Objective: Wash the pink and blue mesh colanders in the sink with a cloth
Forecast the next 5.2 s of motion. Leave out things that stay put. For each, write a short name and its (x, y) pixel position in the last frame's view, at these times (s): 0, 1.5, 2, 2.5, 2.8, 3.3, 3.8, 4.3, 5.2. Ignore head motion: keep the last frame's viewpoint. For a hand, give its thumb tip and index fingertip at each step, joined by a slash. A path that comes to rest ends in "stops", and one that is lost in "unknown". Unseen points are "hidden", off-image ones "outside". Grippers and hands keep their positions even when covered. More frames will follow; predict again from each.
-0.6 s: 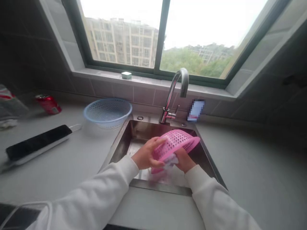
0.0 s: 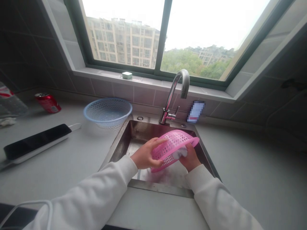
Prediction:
pink mesh colander: (174, 148) (175, 148) (175, 148) (176, 151) (173, 152) (174, 151) (175, 148) (176, 149) (178, 154)
white and grey cloth: (179, 153) hidden (173, 158) (171, 160) (174, 155) (178, 153) (179, 153) (180, 152) (177, 136)
left hand: (162, 163)/(168, 141) (163, 164)/(169, 142) (163, 164)/(169, 141) (162, 165)/(167, 140) (160, 164)/(166, 142) (163, 164)/(166, 142) (163, 163)/(166, 141) (161, 161)/(167, 141) (165, 154)/(163, 132)

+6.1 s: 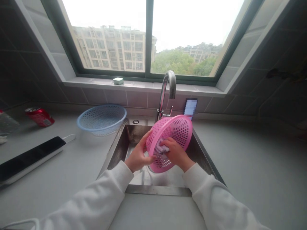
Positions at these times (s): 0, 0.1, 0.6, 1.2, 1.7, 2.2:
pink mesh colander: (170, 142) (172, 146) (172, 147) (173, 148) (174, 147) (174, 143)
white and grey cloth: (162, 146) (176, 135) (179, 136) (173, 142) (182, 141) hidden
left hand: (158, 158)/(152, 131) (160, 163)/(157, 134) (161, 164)/(158, 134) (162, 164)/(159, 135) (161, 168)/(163, 137) (161, 168)/(164, 138)
right hand: (165, 149)/(160, 146) (176, 139)/(173, 135) (177, 137)/(175, 133) (168, 143)/(164, 139) (173, 139)/(172, 136) (173, 138)/(173, 132)

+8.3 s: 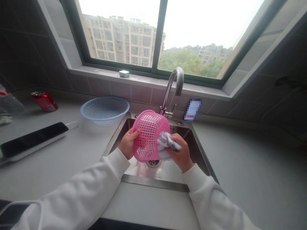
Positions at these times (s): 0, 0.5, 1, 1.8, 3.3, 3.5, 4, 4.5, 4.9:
pink mesh colander: (151, 135) (157, 137) (125, 93) (59, 85) (99, 113) stops
blue mesh colander: (105, 111) (105, 111) (105, 111) (117, 110) (157, 136) (151, 140) (162, 142) (162, 142) (161, 144)
white and grey cloth: (166, 144) (186, 135) (166, 149) (131, 128) (188, 158) (199, 153) (164, 139) (164, 136) (166, 137)
left hand: (142, 130)/(141, 130) (150, 147)/(148, 146) (126, 131)/(122, 130) (100, 114)/(100, 105) (136, 130)/(141, 127) (136, 130)/(140, 126) (152, 138)/(147, 127) (155, 139)/(149, 127) (156, 142)/(151, 127)
right hand: (167, 147)/(166, 143) (187, 133)/(189, 132) (166, 147)/(164, 138) (126, 122)/(123, 116) (187, 154)/(180, 138) (198, 148)/(197, 128) (166, 141)/(168, 126) (162, 140)/(168, 130) (167, 138)/(170, 130)

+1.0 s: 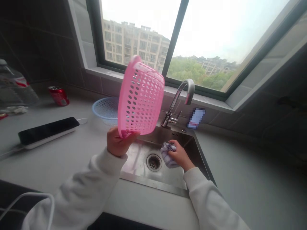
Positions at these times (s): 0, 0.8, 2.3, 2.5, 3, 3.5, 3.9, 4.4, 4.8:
pink mesh colander: (141, 98) (82, 84) (110, 113) stops
blue mesh colander: (107, 111) (127, 111) (165, 140) (159, 144) (169, 146) (169, 146) (167, 149) (168, 145) (175, 143)
white and grey cloth: (169, 154) (137, 129) (191, 165) (202, 161) (168, 144) (168, 141) (170, 142) (174, 145) (178, 151)
left hand: (138, 132)/(135, 131) (113, 114)/(114, 105) (145, 133)/(149, 130) (144, 133)/(147, 129) (159, 141)/(153, 130) (161, 143)/(155, 131) (162, 146)/(157, 131) (166, 154)/(157, 133) (168, 165)/(164, 135)
right hand: (170, 152)/(168, 143) (133, 124)/(131, 118) (190, 160)/(185, 144) (202, 156)/(201, 136) (170, 146)/(172, 132) (166, 145)/(172, 136) (170, 144)/(174, 136) (174, 140)/(177, 137) (177, 141)/(178, 137)

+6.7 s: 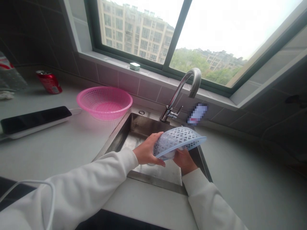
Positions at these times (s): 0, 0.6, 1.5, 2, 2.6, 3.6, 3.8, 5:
white and grey cloth: (170, 154) (173, 152) (174, 152) (176, 149) (167, 153) (176, 151) (173, 153) (176, 150)
left hand: (165, 168)/(165, 132) (166, 167)/(165, 132) (164, 166)/(167, 132) (164, 159)/(163, 130) (165, 166)/(165, 131) (165, 165)/(167, 131) (166, 165)/(167, 131) (164, 161)/(164, 130)
right hand: (173, 144)/(172, 137) (175, 143)/(174, 136) (175, 143)/(174, 136) (178, 142)/(175, 135) (171, 144)/(169, 135) (180, 141)/(176, 134) (176, 142)/(172, 134) (177, 141)/(175, 134)

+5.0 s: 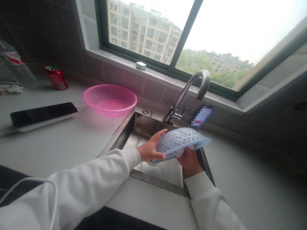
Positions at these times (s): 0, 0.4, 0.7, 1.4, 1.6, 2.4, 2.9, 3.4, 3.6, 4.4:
white and grey cloth: (180, 152) (176, 155) (178, 154) (182, 151) (170, 155) hidden hidden (182, 150) (183, 152) (181, 151)
right hand: (182, 143)/(179, 136) (180, 145)/(177, 137) (174, 146)/(172, 137) (184, 143)/(181, 136) (173, 146)/(171, 138) (177, 144)/(175, 137) (175, 145)/(173, 137) (179, 145)/(176, 137) (184, 143)/(181, 135) (182, 143)/(180, 136)

